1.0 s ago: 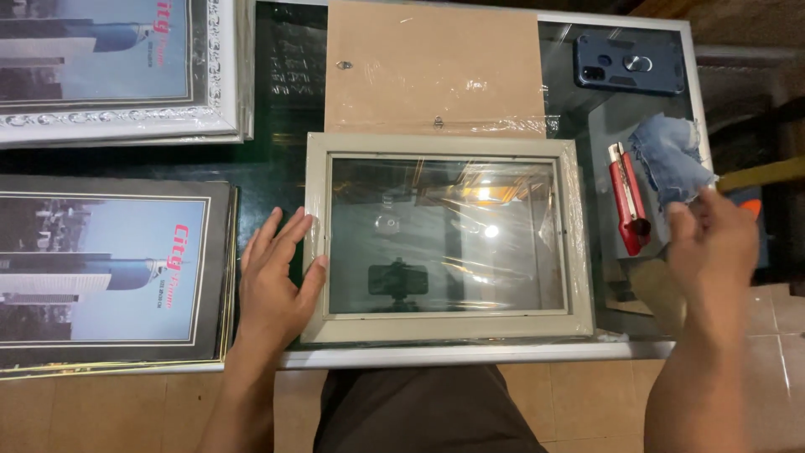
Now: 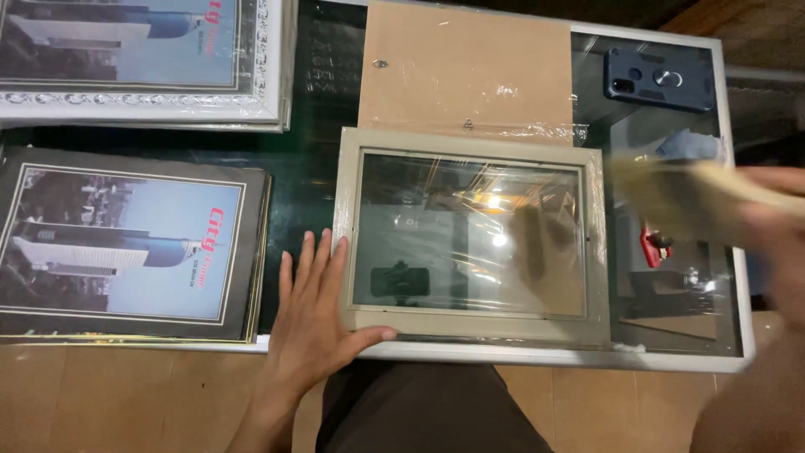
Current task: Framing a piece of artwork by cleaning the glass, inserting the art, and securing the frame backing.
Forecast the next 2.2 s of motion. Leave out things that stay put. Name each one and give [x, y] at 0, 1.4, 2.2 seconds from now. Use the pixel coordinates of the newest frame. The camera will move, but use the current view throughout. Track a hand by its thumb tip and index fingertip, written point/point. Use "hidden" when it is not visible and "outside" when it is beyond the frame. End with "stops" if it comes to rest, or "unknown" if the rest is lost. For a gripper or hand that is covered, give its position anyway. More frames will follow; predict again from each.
paintbrush with orange-tipped handle: [717, 195] [405, 254] [589, 233]
right hand: [680, 198]/[678, 178] [388, 250]/[391, 216] [569, 239]/[568, 220]

